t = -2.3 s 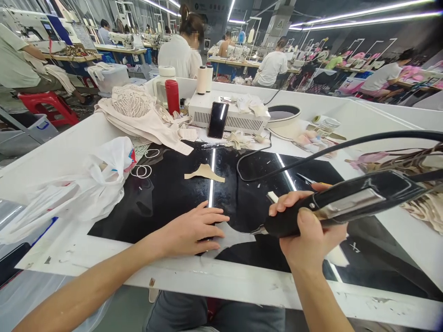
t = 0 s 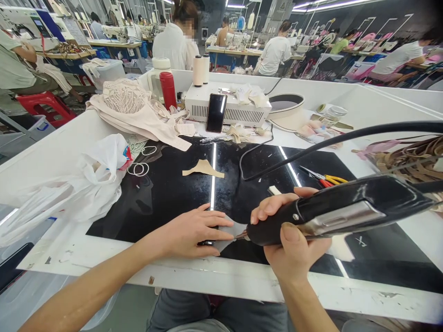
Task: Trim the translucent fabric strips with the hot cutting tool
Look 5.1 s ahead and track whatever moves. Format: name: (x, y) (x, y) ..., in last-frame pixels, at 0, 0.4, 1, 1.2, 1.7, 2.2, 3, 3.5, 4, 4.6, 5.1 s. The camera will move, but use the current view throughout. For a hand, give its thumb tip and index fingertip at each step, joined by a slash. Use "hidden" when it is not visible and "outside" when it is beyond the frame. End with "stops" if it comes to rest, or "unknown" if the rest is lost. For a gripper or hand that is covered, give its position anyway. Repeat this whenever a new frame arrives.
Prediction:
black hot cutting tool: (336, 211) (337, 213) (334, 211) (335, 217) (332, 223) (325, 225) (320, 221) (311, 223) (355, 200) (331, 200) (320, 202)
translucent fabric piece: (230, 232) (230, 232) (231, 232) (230, 233) (228, 233) (226, 234) (225, 228) (225, 228) (232, 223) (229, 227) (227, 228)
right hand: (278, 218)/(298, 192) (278, 221)/(299, 195) (279, 217)/(298, 193) (280, 227)/(294, 197) (273, 236)/(287, 202) (268, 241)/(284, 205) (264, 234)/(281, 201) (255, 233)/(273, 201) (299, 200)/(323, 182) (288, 206)/(307, 185) (273, 212)/(291, 186)

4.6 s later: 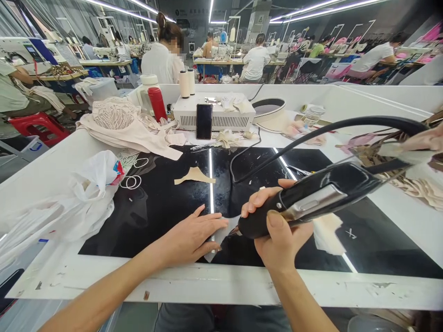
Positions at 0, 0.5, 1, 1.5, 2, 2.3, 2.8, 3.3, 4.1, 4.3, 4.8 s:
black hot cutting tool: (306, 198) (296, 201) (295, 203) (314, 193) (305, 196) (311, 193) (313, 190) (316, 190) (311, 176) stops
translucent fabric piece: (223, 232) (222, 234) (222, 234) (227, 230) (227, 230) (230, 228) (230, 228) (230, 227) (210, 225) (202, 212) (196, 176)
left hand: (217, 247)/(231, 227) (218, 253)/(225, 244) (217, 254)/(224, 244) (216, 253)/(222, 246) (215, 253)/(229, 241) (213, 252)/(228, 240) (214, 251)/(229, 240) (215, 254)/(229, 239) (208, 219)/(205, 221) (203, 202)/(197, 206) (194, 172)/(191, 168)
right hand: (265, 207)/(281, 186) (253, 214)/(269, 189) (250, 211)/(268, 189) (271, 197)/(290, 180) (265, 201)/(281, 182) (269, 196)/(288, 179) (273, 193)/(291, 177) (277, 191)/(296, 177) (219, 213)/(211, 206) (211, 201)/(211, 205) (197, 174)/(200, 169)

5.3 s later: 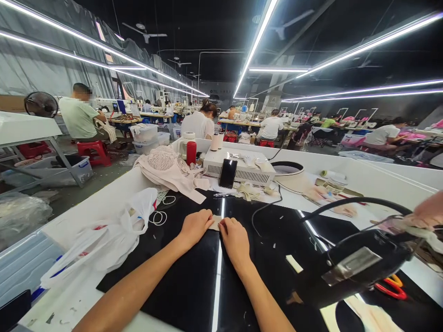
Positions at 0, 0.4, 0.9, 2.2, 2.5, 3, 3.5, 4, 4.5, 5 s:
translucent fabric piece: (330, 314) (330, 314) (330, 314) (330, 314) (330, 314) (330, 314) (330, 314) (333, 307) (336, 310) (360, 259)
left hand: (213, 224)/(210, 218) (209, 219)/(208, 221) (206, 216)/(204, 219) (246, 303)/(251, 298) outside outside/(313, 331) outside outside/(325, 330) outside outside

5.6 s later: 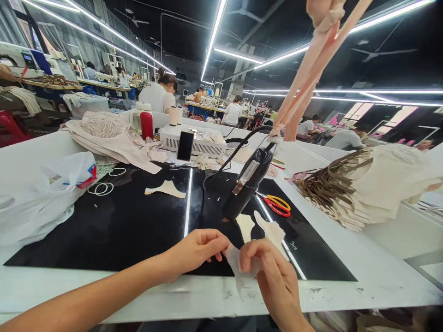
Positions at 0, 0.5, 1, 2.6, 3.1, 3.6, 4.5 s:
translucent fabric piece: (241, 263) (191, 261) (173, 255) (177, 235) stops
left hand: (227, 238)/(229, 253) (196, 240)/(191, 243) (180, 237)/(176, 239) (174, 215)/(175, 219) (174, 215)/(175, 220) (174, 216)/(172, 218) (215, 264)/(218, 272)
right hand: (265, 249)/(247, 263) (214, 254)/(212, 253) (199, 258)/(196, 263) unknown

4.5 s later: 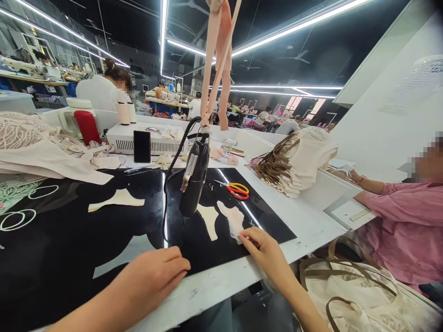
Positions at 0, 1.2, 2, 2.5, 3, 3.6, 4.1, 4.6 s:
translucent fabric piece: (234, 220) (256, 196) (216, 258) (193, 259) (181, 257) (167, 263) (151, 272) (142, 279)
left hand: (182, 267)/(187, 274) (236, 247)/(232, 243) (220, 267)/(216, 258) (176, 256)/(175, 268) (153, 252)/(144, 270) (138, 248)/(131, 272) (132, 239)/(134, 260) (122, 257)/(120, 273)
right hand: (241, 235)/(238, 241) (270, 191)/(266, 194) (220, 254)/(220, 265) (210, 253)/(213, 270) (206, 249)/(212, 266) (196, 260)/(209, 277) unknown

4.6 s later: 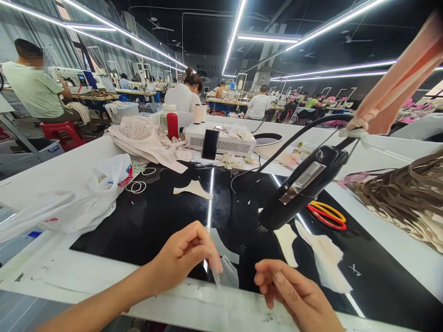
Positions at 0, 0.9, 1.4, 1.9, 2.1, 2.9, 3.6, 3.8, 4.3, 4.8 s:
translucent fabric piece: (226, 272) (219, 255) (212, 242) (211, 241) (211, 241) (215, 238) (214, 236) (215, 236) (214, 237) (223, 253)
left hand: (214, 244)/(207, 257) (223, 254)/(217, 257) (209, 234)/(205, 237) (203, 238)/(198, 243) (203, 238)/(198, 244) (213, 246)/(214, 246) (215, 248)/(215, 246) (215, 249)/(213, 249) (215, 249)/(215, 248) (218, 258)/(215, 257)

